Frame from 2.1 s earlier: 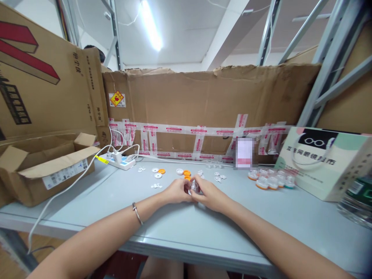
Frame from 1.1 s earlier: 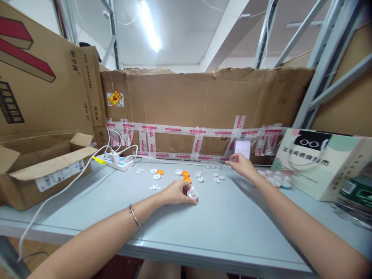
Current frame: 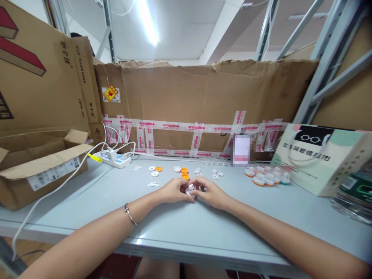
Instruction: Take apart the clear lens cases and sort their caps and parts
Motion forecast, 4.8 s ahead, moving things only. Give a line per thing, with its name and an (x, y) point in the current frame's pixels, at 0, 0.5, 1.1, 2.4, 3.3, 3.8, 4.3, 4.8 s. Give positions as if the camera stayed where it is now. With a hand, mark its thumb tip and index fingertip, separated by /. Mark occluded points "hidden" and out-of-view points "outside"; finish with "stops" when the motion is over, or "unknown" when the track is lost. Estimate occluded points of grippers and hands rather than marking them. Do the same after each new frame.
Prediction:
white lens case cup: (190, 192) (191, 193) (189, 199) (189, 203) stops
white lens basket holder: (191, 187) (193, 188) (194, 179) (191, 176) (192, 178) (185, 168) (187, 170) (188, 171)
small white basket lid: hidden hidden hidden hidden (194, 178) (204, 164) (205, 170) (204, 170)
left hand: (196, 203)/(192, 195) (196, 201)/(191, 195) (193, 210)/(195, 196) (189, 178)/(193, 177) (190, 179)/(192, 179) (187, 171)/(187, 168) (189, 174)/(190, 171) (189, 174)/(193, 172)
right hand: (191, 192)/(189, 189) (195, 191)/(190, 190) (190, 181)/(191, 180) (193, 172)/(188, 174) (191, 175)/(191, 176) (205, 163)/(205, 165) (205, 170)/(203, 170) (204, 168)/(202, 169)

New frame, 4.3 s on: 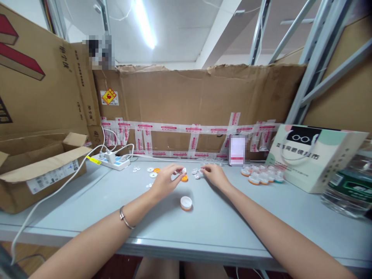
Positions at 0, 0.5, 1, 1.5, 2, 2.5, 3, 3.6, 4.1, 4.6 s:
white lens basket holder: (184, 170) (184, 171) (184, 168) (185, 171) (185, 177) (187, 177) (185, 176) (181, 172) (185, 175) (219, 172)
small white basket lid: hidden hidden hidden hidden hidden (189, 177) (194, 172) (198, 171) hidden hidden
left hand: (185, 174)/(186, 171) (185, 174)/(189, 172) (183, 171)/(185, 167) (184, 176)/(188, 171) (184, 178)/(188, 177) (186, 179)/(188, 179) (184, 176)/(189, 177) (182, 173)/(185, 172) stops
right hand: (202, 170)/(200, 170) (201, 169)/(198, 169) (186, 171)/(183, 169) (187, 172)/(184, 172) (186, 173)/(182, 177) (189, 176)/(186, 178) (195, 170)/(193, 171) (199, 171)/(198, 171) (185, 173)/(186, 176) (220, 172)/(224, 176)

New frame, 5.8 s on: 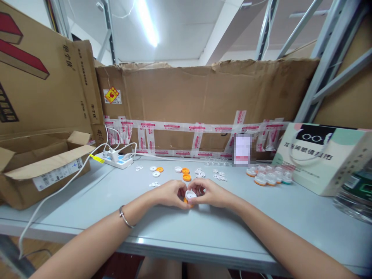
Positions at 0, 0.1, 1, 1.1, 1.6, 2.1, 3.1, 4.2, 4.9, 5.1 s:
white lens case cup: (191, 195) (193, 188) (176, 174) stops
small white gear: hidden hidden hidden hidden (187, 200) (187, 200) (151, 183) hidden hidden hidden
left hand: (189, 208)/(186, 199) (189, 208)/(187, 199) (187, 209)/(186, 202) (187, 209)/(186, 201) (187, 204)/(188, 196) (186, 199)/(189, 206) (145, 180)/(148, 183) (191, 203)/(192, 205) (193, 207)/(189, 203) (190, 198)/(190, 197)
right hand: (190, 202)/(189, 194) (192, 193)/(191, 187) (176, 178)/(173, 173) (176, 177)/(174, 172) (190, 214)/(187, 196) (187, 212)/(187, 201) stops

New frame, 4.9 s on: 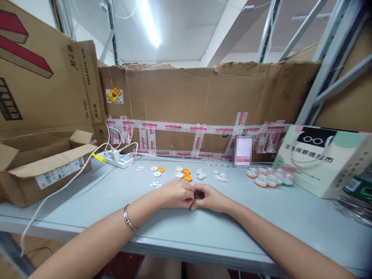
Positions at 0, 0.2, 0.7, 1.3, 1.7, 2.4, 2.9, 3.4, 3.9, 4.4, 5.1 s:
orange lens case base: (190, 203) (190, 203) (190, 202) (189, 202) (190, 201) (192, 202) (190, 201) (190, 200) (191, 201) (190, 201) (193, 193)
small white gear: hidden (194, 195) (158, 186) hidden hidden hidden hidden hidden hidden hidden hidden
small white plastic part: hidden hidden hidden hidden hidden hidden (159, 171) (138, 170) (140, 169) hidden hidden
left hand: (195, 207)/(191, 203) (192, 198)/(192, 197) (154, 184)/(153, 186) (190, 199)/(190, 200) (191, 200)/(186, 199) (193, 201)/(185, 200) (155, 173)/(157, 175) (132, 177)/(134, 180) (134, 174)/(138, 176) (145, 172)/(143, 176) (191, 198)/(192, 199)
right hand: (190, 210)/(191, 201) (190, 210)/(190, 200) (191, 210)/(189, 199) (190, 209)/(190, 201) (190, 208)/(191, 202) (190, 208)/(192, 202) (190, 208)/(190, 200) (191, 209)/(191, 200) (192, 209)/(191, 200) (191, 208)/(190, 199) (190, 201)/(189, 192)

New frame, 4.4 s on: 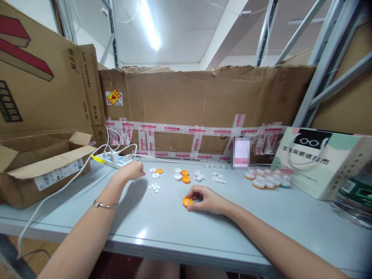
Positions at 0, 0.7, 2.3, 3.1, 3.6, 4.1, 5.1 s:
orange lens case base: (187, 202) (190, 195) (150, 175) stops
lens case with orange base: hidden hidden hidden (222, 204) (191, 204) (193, 195) (191, 197)
clear lens case cap: hidden hidden hidden (223, 196) (192, 196) (195, 189) (197, 193)
left hand: (143, 174)/(140, 178) (188, 199)/(189, 201) (190, 201)/(193, 200) (147, 163)/(150, 162) (141, 170)/(144, 166) (184, 199)/(186, 186) (193, 206)/(192, 199)
right hand: (188, 210)/(187, 201) (187, 202)/(186, 194) unknown

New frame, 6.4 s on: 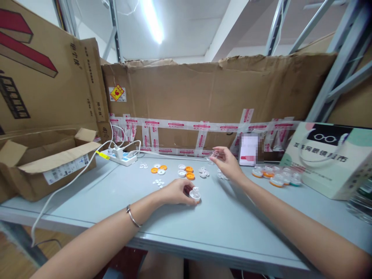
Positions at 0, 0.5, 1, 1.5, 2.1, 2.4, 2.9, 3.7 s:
clear lens case cap: (212, 157) (204, 159) hidden hidden hidden hidden hidden hidden
white lens basket holder: (196, 190) (195, 189) (194, 189) (195, 186) (194, 188) (198, 178) (202, 172) (200, 172)
left hand: (199, 204)/(198, 197) (198, 204)/(197, 195) (196, 205)/(199, 193) (200, 199)/(198, 191) (200, 202)/(198, 193) (201, 205)/(198, 195) (198, 172)/(201, 165) (200, 176)/(200, 173)
right hand: (210, 158)/(213, 150) (202, 160)/(201, 155) (195, 185)/(195, 184) (194, 189)/(193, 188) (199, 187)/(193, 188) (198, 179)/(197, 178) (202, 174)/(197, 170) (203, 173)/(202, 172)

